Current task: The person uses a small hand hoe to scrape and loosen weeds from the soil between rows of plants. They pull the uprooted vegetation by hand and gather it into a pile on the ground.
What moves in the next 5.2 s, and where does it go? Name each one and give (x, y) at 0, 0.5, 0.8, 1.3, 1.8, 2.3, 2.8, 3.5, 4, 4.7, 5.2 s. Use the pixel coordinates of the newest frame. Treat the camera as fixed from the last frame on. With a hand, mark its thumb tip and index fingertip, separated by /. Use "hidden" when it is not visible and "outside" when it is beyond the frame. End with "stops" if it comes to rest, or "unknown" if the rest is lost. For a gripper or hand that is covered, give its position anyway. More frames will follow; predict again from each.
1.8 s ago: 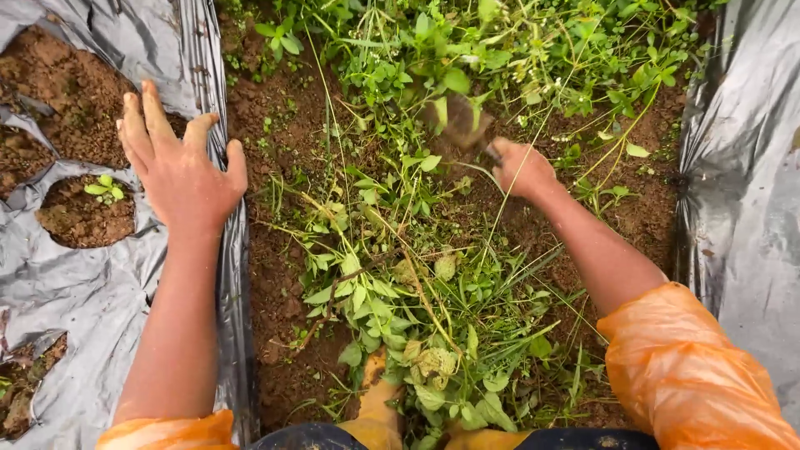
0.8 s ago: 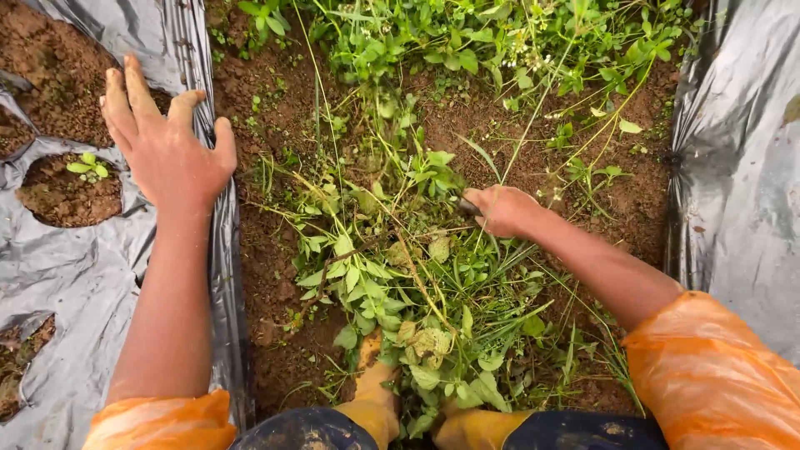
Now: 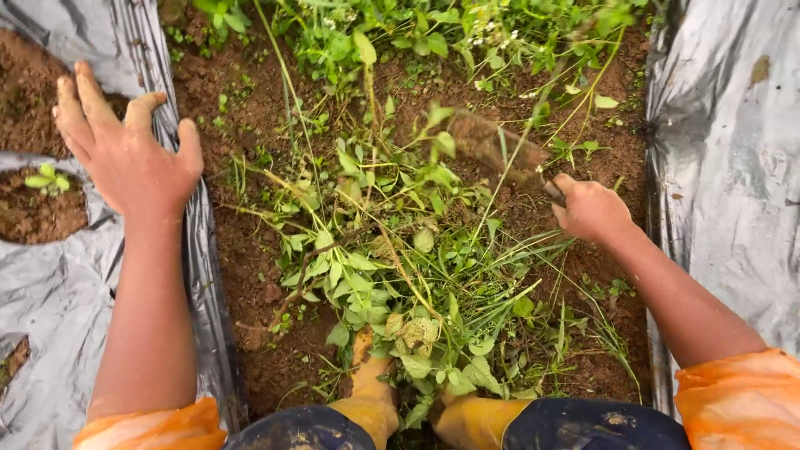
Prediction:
right hand: (559, 206)/(558, 199) (550, 210)/(554, 204) (548, 211)/(553, 205) (545, 215)/(552, 205) stops

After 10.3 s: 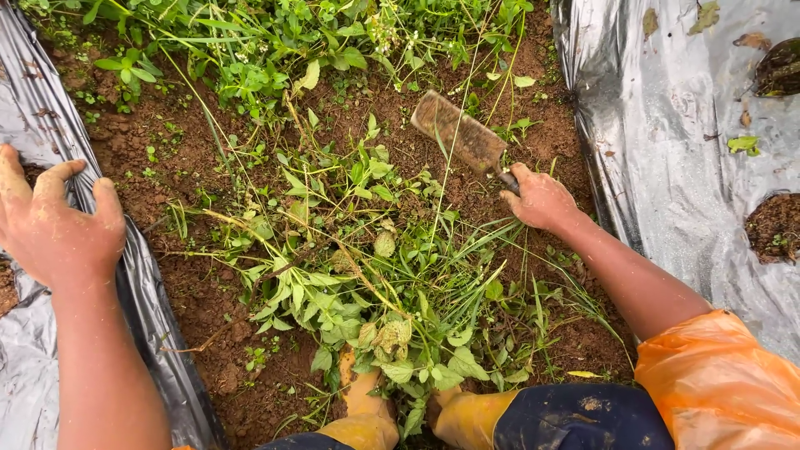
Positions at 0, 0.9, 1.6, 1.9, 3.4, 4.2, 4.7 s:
small hand hoe with rectangular blade: (466, 139) (489, 71) (566, 26) (558, 32) (492, 79) (470, 111) (471, 111)
right hand: (503, 195)/(514, 187) (505, 143)/(518, 131) (556, 91)/(573, 77) (551, 96)/(569, 81) (520, 144)/(522, 142) (509, 164)/(512, 158) (506, 168)/(512, 163)

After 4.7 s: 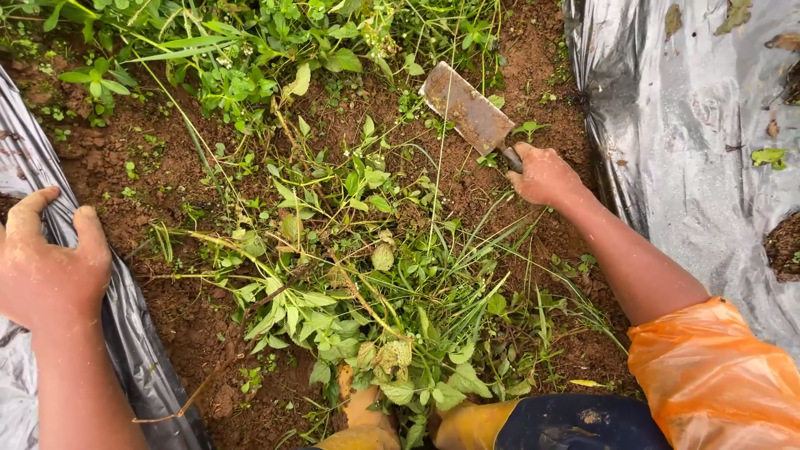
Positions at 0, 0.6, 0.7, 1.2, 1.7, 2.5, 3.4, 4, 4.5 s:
small hand hoe with rectangular blade: (474, 115) (511, 61) (510, 64) (512, 67) (494, 99) (502, 79) (494, 85) (442, 128) (490, 69)
right hand: (511, 177)/(517, 170) (523, 139)/(536, 135) (525, 144)/(539, 136) (529, 141)/(544, 129) (519, 156)/(529, 142) (526, 140)/(537, 127) (521, 138)/(531, 128) (479, 163)/(485, 154) (511, 133)/(517, 123)

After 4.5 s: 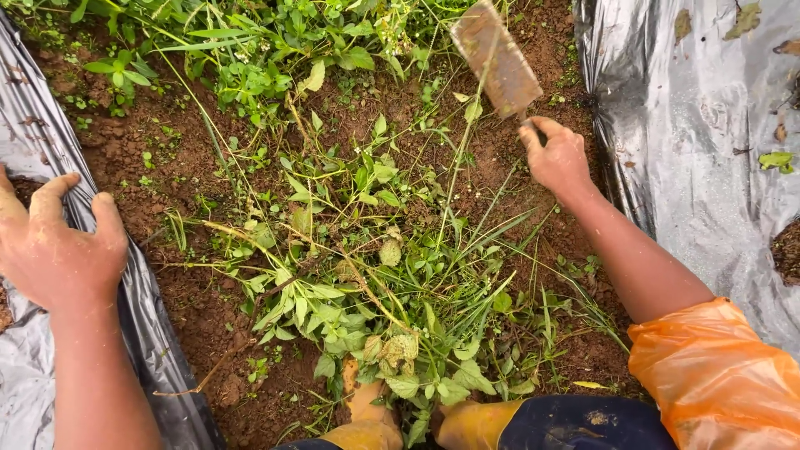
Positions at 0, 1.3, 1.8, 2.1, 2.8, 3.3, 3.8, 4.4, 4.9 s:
small hand hoe with rectangular blade: (501, 69) (482, 102) (455, 128) (448, 120) (443, 116) (396, 139) (375, 140) (358, 134) (369, 212)
right hand: (521, 132)/(526, 123) (509, 149)/(514, 139) (491, 161)/(489, 160) (486, 155)/(491, 149) (476, 155)/(480, 148) (441, 169)/(441, 161) (429, 165)/(432, 165) (425, 188)/(396, 183) (446, 240)/(421, 222)

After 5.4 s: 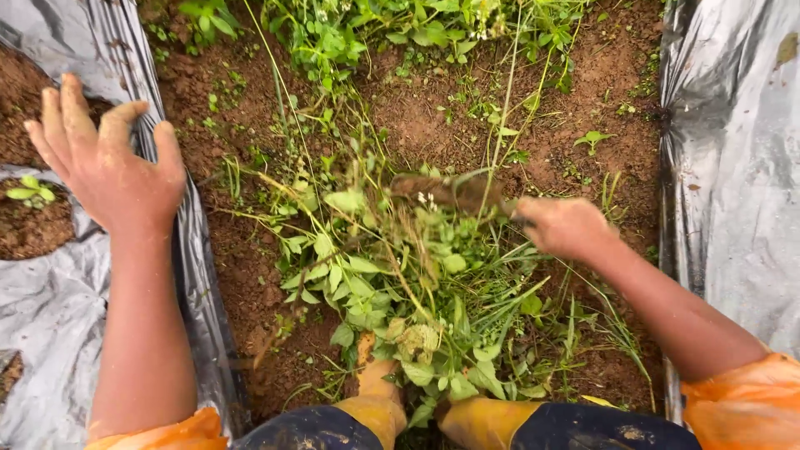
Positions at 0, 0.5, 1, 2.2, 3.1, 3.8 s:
small hand hoe with rectangular blade: (459, 195) (477, 71) (418, 170) (465, 237) (413, 99) (405, 214)
pile of uprooted green weeds: (408, 275) (408, 274) (401, 276) (418, 302) (406, 289) (410, 310)
left hand: (158, 128)/(144, 115) (155, 115)/(137, 111) (150, 110)/(138, 111) (136, 112)/(127, 106) (147, 109)/(136, 110) (142, 105)/(133, 115)
right hand: (533, 217)/(521, 220) (497, 149)/(496, 150) (483, 191)/(467, 183) (538, 265)/(527, 262) (467, 165)/(464, 161) (482, 232)/(455, 231)

